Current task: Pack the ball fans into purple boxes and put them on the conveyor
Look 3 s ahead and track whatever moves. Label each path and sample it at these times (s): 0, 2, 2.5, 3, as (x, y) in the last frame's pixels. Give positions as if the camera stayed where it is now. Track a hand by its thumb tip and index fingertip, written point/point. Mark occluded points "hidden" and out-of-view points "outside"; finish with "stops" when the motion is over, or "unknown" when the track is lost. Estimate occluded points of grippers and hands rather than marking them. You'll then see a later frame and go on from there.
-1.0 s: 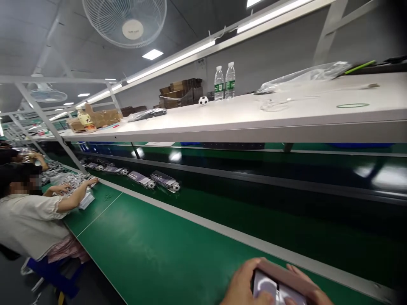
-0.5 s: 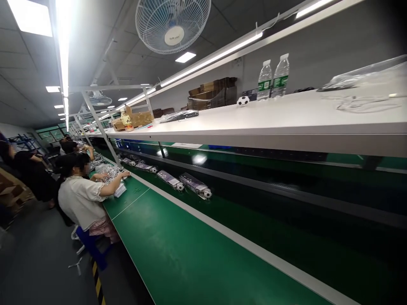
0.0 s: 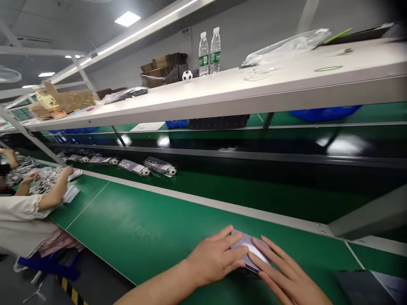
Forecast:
purple box with ball fan: (158, 166) (172, 161) (197, 185) (211, 229)
left hand: (247, 266)/(248, 247) (185, 178)/(187, 166) (215, 215)/(198, 192) (215, 243)/(212, 217)

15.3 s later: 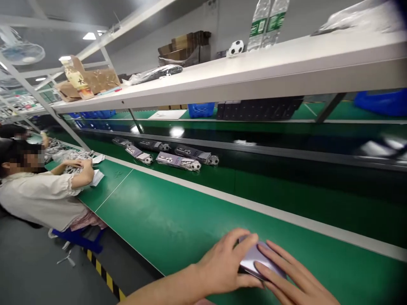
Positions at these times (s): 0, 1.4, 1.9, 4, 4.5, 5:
purple box with ball fan: (258, 258) (265, 263) (264, 262) hidden hidden hidden
purple box with ball fan: (173, 160) (173, 160) (173, 160) (209, 173) (225, 207) (270, 228)
left hand: (271, 294)/(257, 234) (262, 290)/(258, 242) (257, 275)/(257, 242) (219, 178)/(223, 163) (249, 212)/(241, 190) (254, 203)/(251, 201)
right hand: (271, 284)/(252, 262) (283, 291)/(253, 267) (281, 290)/(257, 269) (272, 179)/(264, 183) unknown

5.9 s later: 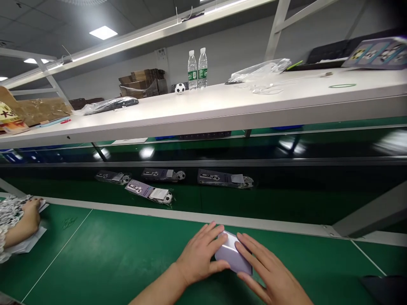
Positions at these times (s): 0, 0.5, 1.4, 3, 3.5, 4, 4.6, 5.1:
purple box with ball fan: (233, 252) (237, 242) (234, 229) hidden hidden hidden hidden hidden
purple box with ball fan: (218, 179) (218, 179) (218, 179) (218, 179) (277, 167) (221, 287) outside (238, 266)
left hand: (233, 272)/(228, 236) (236, 241)/(235, 228) (239, 268)/(225, 213) unknown
right hand: (241, 271)/(236, 242) (247, 244)/(234, 231) (243, 251)/(223, 240) (292, 200)/(293, 192) (288, 208)/(281, 212) (280, 297)/(268, 285) (231, 285)/(231, 302) unknown

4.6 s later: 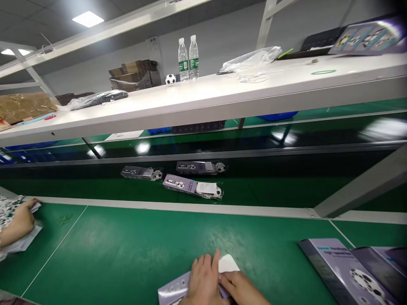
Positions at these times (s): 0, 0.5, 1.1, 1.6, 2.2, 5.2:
purple box with ball fan: (191, 288) (225, 244) (228, 245) (228, 249) (230, 249) hidden
purple box with ball fan: (184, 185) (184, 185) (184, 185) (184, 185) (184, 185) (229, 197)
left hand: (224, 301)/(214, 247) (214, 245)/(197, 221) (222, 250)/(220, 222) (227, 271)/(226, 239) (228, 267)/(229, 243) (238, 235)/(241, 204)

